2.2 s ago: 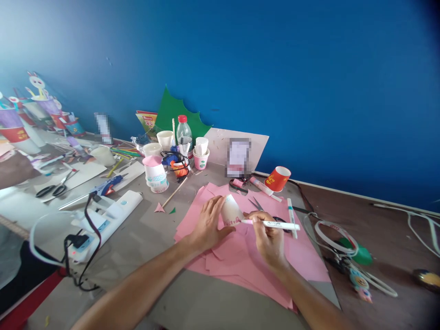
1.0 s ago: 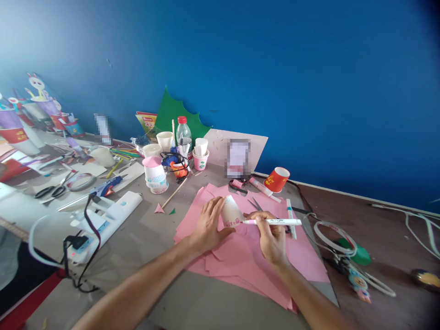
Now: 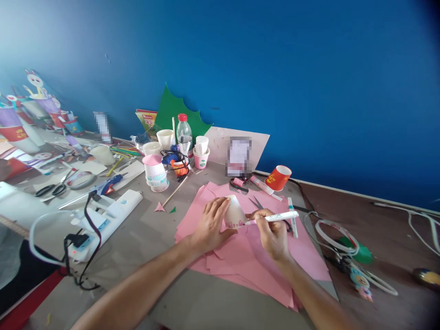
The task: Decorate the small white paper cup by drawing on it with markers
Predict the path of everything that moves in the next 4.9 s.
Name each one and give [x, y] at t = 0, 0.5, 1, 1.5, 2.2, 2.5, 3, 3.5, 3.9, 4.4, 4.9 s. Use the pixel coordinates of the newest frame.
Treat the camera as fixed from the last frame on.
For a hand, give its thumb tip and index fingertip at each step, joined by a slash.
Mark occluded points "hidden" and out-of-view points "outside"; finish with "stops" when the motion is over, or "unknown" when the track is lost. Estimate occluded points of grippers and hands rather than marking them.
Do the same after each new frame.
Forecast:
white marker with pink tip: [272, 218] [272, 215] [271, 216] [275, 215] [250, 231] [247, 229] [247, 228] [248, 229] [249, 228] [248, 229] [254, 233]
left hand: [236, 230]/[231, 199] [236, 227]/[228, 197] [234, 227]/[226, 196] [232, 223]/[223, 194] [231, 219]/[221, 193] [230, 221]/[221, 194] [234, 225]/[224, 196] [235, 224]/[223, 196] [235, 225]/[224, 194] [235, 225]/[222, 193] [240, 235]/[227, 197]
right hand: [255, 215]/[254, 223] [261, 208]/[257, 218] [264, 208]/[253, 216] [265, 207]/[252, 203] [243, 225]/[237, 212] [242, 224]/[235, 211] [242, 224]/[237, 210] [243, 222]/[238, 210] [243, 221]/[239, 210] [242, 223]/[237, 210] [249, 224]/[241, 213]

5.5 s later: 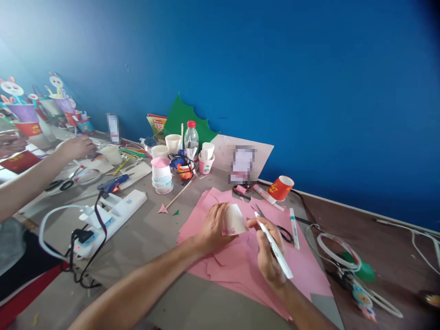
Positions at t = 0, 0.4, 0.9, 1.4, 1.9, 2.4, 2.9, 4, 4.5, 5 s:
right hand: [259, 231]/[252, 221] [262, 235]/[248, 230] [258, 232]/[250, 238] [257, 231]/[248, 234] [257, 230]/[248, 235] [256, 231]/[247, 234] [256, 231]/[247, 235] [257, 229]/[250, 235] stops

